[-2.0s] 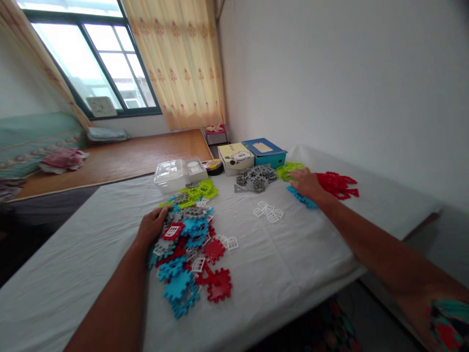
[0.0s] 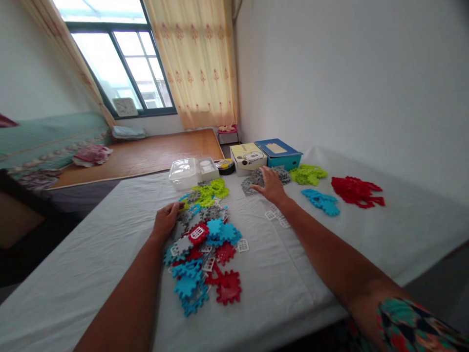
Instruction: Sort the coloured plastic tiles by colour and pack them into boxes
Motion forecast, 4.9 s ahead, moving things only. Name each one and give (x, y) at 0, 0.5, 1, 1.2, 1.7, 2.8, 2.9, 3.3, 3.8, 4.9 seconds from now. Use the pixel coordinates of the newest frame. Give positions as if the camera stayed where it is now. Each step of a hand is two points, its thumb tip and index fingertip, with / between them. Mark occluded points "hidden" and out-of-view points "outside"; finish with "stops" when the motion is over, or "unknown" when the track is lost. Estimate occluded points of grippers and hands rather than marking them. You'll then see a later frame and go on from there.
grey toothed tile: (213, 212) (218, 213) (253, 182) hidden hidden hidden hidden hidden hidden hidden
blue gear tile: (215, 228) (215, 228) (215, 228) (215, 228) (215, 228) (228, 225) (259, 202) (311, 193) hidden hidden
blue gear tile: (229, 233) (229, 233) (229, 233) (229, 233) (229, 233) (229, 233) (229, 233) (229, 233) (284, 191) hidden
blue open-centre tile: hidden hidden hidden hidden hidden hidden hidden hidden (236, 239) (242, 230)
right hand: (249, 188)/(254, 175) (225, 219)/(218, 206) (254, 184)/(253, 181) (245, 196)/(241, 188) (233, 219)/(228, 213) (228, 232)/(224, 216) (259, 210)/(258, 198) (257, 225)/(250, 210) (276, 199)/(276, 187) (246, 230)/(240, 226)

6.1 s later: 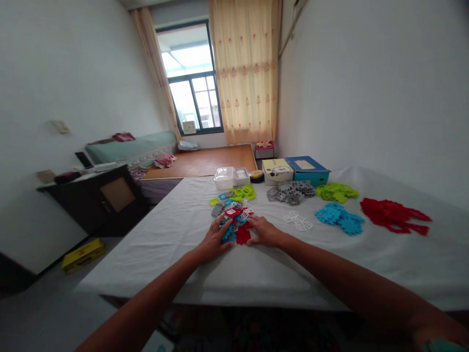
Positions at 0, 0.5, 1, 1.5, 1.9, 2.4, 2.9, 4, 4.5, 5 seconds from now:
red tile with white window: hidden hidden (246, 212) (243, 209) (286, 189) hidden hidden hidden hidden hidden
left hand: (233, 244)/(232, 220) (217, 198)/(217, 197) (215, 196)/(220, 196) (216, 197)/(220, 199) (217, 198)/(220, 199) stops
right hand: (248, 245)/(244, 220) (244, 184)/(243, 185) (245, 198)/(242, 198) (248, 212)/(245, 211) (288, 185)/(289, 186) (343, 186)/(346, 183) (258, 233)/(255, 222) (255, 215)/(249, 213) (257, 213)/(256, 206) (259, 210)/(252, 201)

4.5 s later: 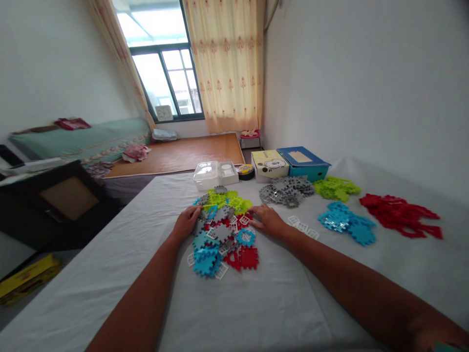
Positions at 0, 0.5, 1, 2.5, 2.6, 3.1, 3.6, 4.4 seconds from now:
red toothed tile: (249, 214) (249, 213) (254, 213) (361, 202) (361, 202) (361, 202) hidden hidden
red square tile: (249, 257) (249, 257) (249, 257) (259, 223) (256, 222) (259, 240) stops
blue square frame tile: (245, 237) (245, 237) (245, 237) (245, 237) (245, 237) (251, 220) (263, 211) (342, 214)
right hand: (250, 223)/(248, 213) (254, 221)/(244, 210) (258, 220)/(253, 210) (261, 232)/(255, 212) (259, 229)/(254, 214) (257, 221)/(253, 219) (268, 216)/(265, 216) (339, 209)/(335, 204)

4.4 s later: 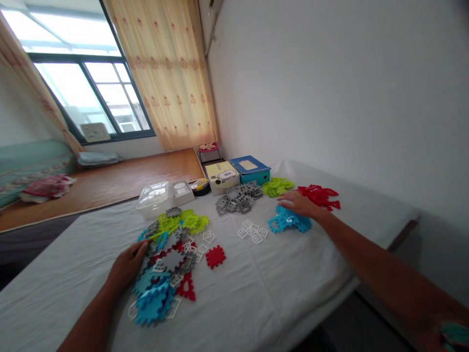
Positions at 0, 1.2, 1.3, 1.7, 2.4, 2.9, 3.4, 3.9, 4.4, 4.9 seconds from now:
red square tile: (215, 257) (222, 261) (227, 263) (320, 184) hidden hidden hidden hidden hidden hidden
lime green tile: hidden hidden hidden hidden hidden (191, 230) (195, 225) (265, 190) hidden hidden
lime green tile: hidden hidden hidden hidden hidden hidden hidden (203, 231) (200, 230) (273, 183)
right hand: (281, 206)/(279, 202) (222, 275)/(221, 256) (228, 273)/(228, 256) (314, 185)/(320, 184) (198, 235)/(190, 219) (197, 233)/(190, 225) (205, 221)/(205, 216) (255, 186)/(255, 184) (206, 227)/(203, 223) (270, 181)/(271, 174)

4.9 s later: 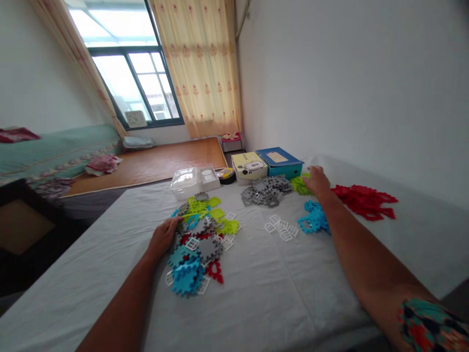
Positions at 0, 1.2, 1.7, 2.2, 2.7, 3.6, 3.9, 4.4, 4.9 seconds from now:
lime green open-centre tile: (229, 227) (229, 227) (231, 227) (297, 179) hidden hidden hidden hidden hidden
white window grid piece: hidden hidden hidden hidden hidden (236, 228) (236, 228) (239, 233) (243, 237)
right hand: (302, 175)/(304, 168) (263, 192)/(260, 186) (233, 235)/(231, 221) (283, 180)/(284, 173) (226, 241)/(222, 231) (241, 234)/(232, 226) (242, 236)/(235, 227) (241, 241)/(236, 231) (244, 245)/(239, 234)

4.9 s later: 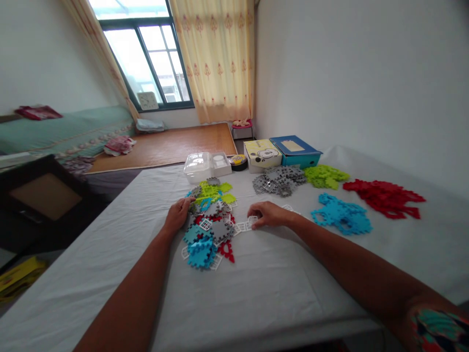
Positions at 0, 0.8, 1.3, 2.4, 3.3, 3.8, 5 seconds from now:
white window grid piece: (253, 221) (289, 205) hidden hidden hidden hidden hidden
white window grid piece: hidden hidden hidden (234, 231) (246, 225) (299, 219) hidden
grey open-centre gear tile: hidden hidden hidden hidden (221, 209) (221, 209) (249, 188)
right hand: (254, 229)/(249, 218) (286, 201)/(290, 206) (249, 236)/(245, 224) (243, 237)/(240, 227) (247, 228)/(247, 224) (306, 228)/(293, 213) (252, 188)/(250, 184)

